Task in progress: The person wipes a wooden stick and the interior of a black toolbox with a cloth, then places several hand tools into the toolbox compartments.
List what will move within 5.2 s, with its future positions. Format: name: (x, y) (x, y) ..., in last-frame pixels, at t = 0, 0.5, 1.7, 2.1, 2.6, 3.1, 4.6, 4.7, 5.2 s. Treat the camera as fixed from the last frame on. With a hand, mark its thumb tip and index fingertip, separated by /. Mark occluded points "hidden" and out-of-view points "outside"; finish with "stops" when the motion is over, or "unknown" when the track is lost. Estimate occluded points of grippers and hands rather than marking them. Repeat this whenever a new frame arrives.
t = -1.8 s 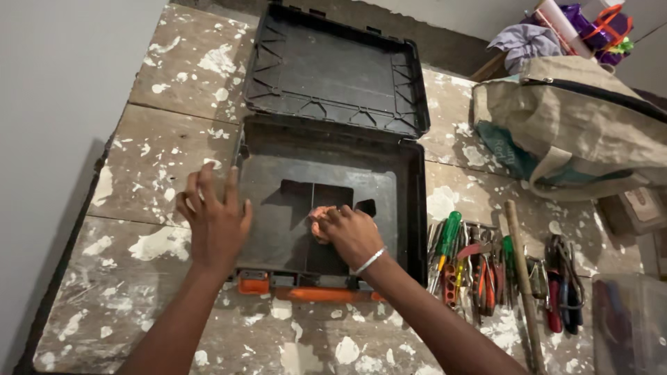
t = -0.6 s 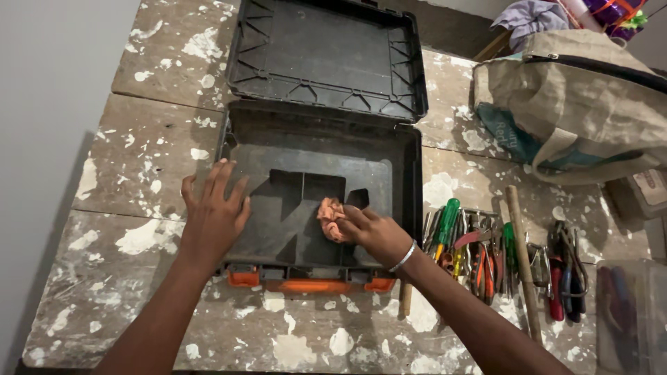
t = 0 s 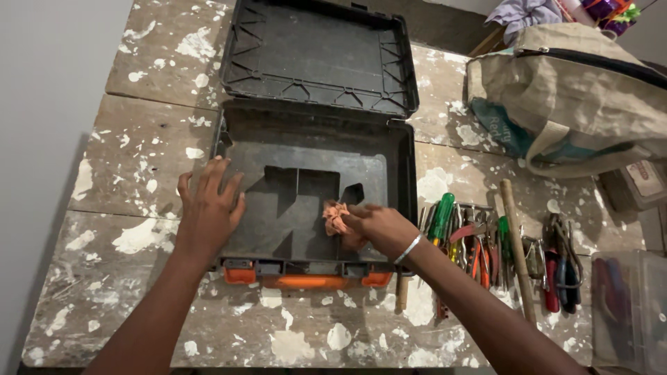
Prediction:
crumpled orange cloth: (339, 222) (350, 200) (344, 228) (348, 235) (359, 238) (348, 231) (376, 199) (377, 199) (376, 205)
left hand: (242, 197)/(239, 175) (244, 204)/(239, 178) (243, 202)/(239, 180) (234, 203)/(232, 180) (236, 203)/(226, 190) (235, 202)/(225, 194) (246, 205)/(230, 195) (247, 206)/(233, 193) (262, 206)/(245, 182)
right hand: (358, 236)/(347, 220) (354, 231)/(365, 198) (362, 237)/(341, 220) (364, 246)/(363, 240) (371, 249)/(379, 241) (363, 252)/(332, 238) (364, 212)/(377, 188) (366, 214)/(376, 192) (370, 219)/(373, 195)

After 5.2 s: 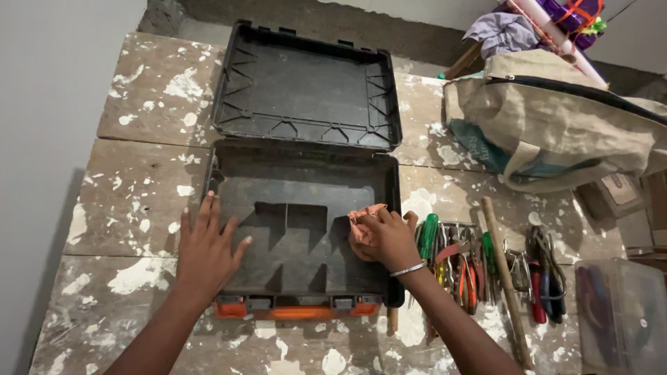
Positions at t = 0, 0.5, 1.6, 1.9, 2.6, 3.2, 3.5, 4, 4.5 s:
crumpled orange cloth: (364, 230) (362, 243) (357, 204) (334, 154) (328, 138) (253, 115) (233, 114) (225, 102) (243, 110)
left hand: (250, 239)/(232, 215) (255, 275)/(240, 210) (253, 273)/(236, 209) (258, 249)/(245, 201) (239, 156)/(230, 119) (221, 145)/(209, 113) (224, 150)/(215, 117) (231, 148)/(211, 111) (232, 150)/(215, 108)
right hand: (358, 244)/(360, 221) (360, 258)/(358, 234) (355, 212)/(355, 195) (342, 170)/(340, 142) (325, 145)/(330, 121) (258, 128)/(239, 102) (238, 118)/(221, 90) (223, 107)/(222, 84) (247, 121)/(231, 107)

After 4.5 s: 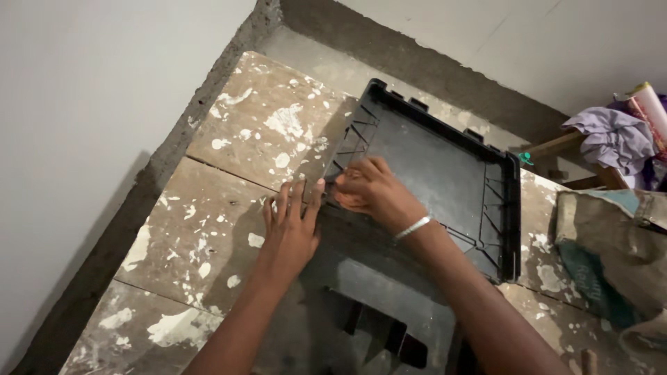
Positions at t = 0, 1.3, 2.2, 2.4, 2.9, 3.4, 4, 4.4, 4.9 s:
crumpled orange cloth: (348, 192) (348, 140) (354, 123) (364, 103) (376, 118) (457, 151) (442, 200) (489, 166) (482, 168)
left hand: (316, 226)/(319, 181) (310, 221)/(319, 188) stops
right hand: (348, 205)/(336, 185) (342, 141)/(362, 123) (355, 130)/(361, 104) (370, 109)/(372, 88) (380, 132)/(378, 110) (456, 151)/(470, 148) (447, 210)/(451, 190) (482, 167)/(489, 159) (478, 173)/(487, 156)

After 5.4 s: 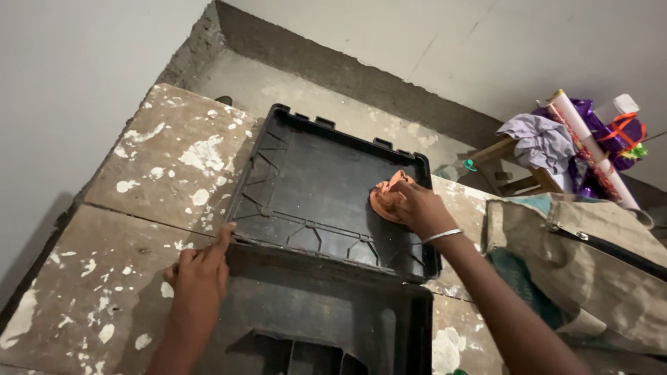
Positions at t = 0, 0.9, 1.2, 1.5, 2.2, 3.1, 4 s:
crumpled orange cloth: (389, 196) (391, 245) (367, 240) (316, 232) (314, 240) (440, 369) outside
left hand: (226, 263)/(229, 225) (224, 266)/(228, 227) (222, 267)/(226, 229) (217, 263)/(222, 224) (219, 268)/(223, 230) (231, 281)/(217, 243) outside/(270, 352)
right hand: (398, 208)/(397, 190) (396, 260)/(391, 234) (374, 248)/(358, 237) (331, 242)/(307, 231) (329, 257)/(304, 243) outside/(456, 345) outside

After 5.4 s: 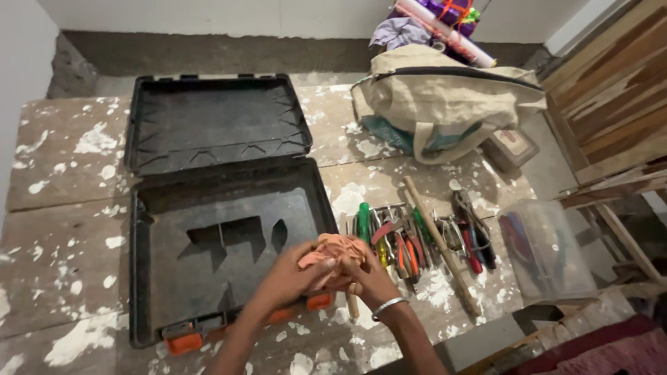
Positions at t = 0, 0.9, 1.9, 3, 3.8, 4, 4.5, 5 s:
crumpled orange cloth: (336, 258) (338, 298) (331, 303) (296, 319) (314, 309) (312, 312) (303, 301) (306, 302)
left hand: (331, 261)/(330, 249) (307, 311)/(313, 260) (274, 264)/(260, 230) (265, 262)/(251, 235) (268, 263)/(253, 236) (267, 261)/(251, 238) (262, 258)/(248, 236) (260, 259)/(246, 236)
right hand: (344, 260)/(343, 239) (321, 309)/(347, 292) (308, 309)/(341, 296) (299, 327)/(294, 309) (319, 313)/(319, 293) (322, 314)/(314, 296) (317, 300)/(306, 286) (311, 299)/(310, 289)

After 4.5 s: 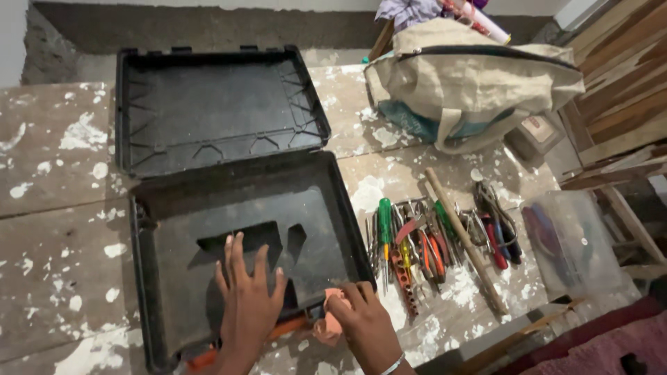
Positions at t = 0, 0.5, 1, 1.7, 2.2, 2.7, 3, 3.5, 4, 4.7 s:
crumpled orange cloth: (330, 319) (332, 319) (349, 299) (341, 296) (329, 298) outside outside (223, 314) outside (198, 362)
left hand: (280, 271)/(262, 247) (277, 272)/(260, 247) (275, 271)/(261, 251) (191, 290)/(195, 275) (134, 295)/(121, 280) (137, 289)/(136, 286) (136, 289)/(134, 285) (136, 287)/(138, 285) (136, 291)/(139, 293) (138, 361)/(150, 359)
right hand: (344, 316)/(332, 302) (337, 314)/(336, 304) (339, 310)/(349, 286) (336, 307)/(349, 283) (321, 321)/(331, 288) outside/(174, 373) outside/(163, 362) (212, 340)/(213, 292) outside/(167, 372) (195, 374)/(194, 350)

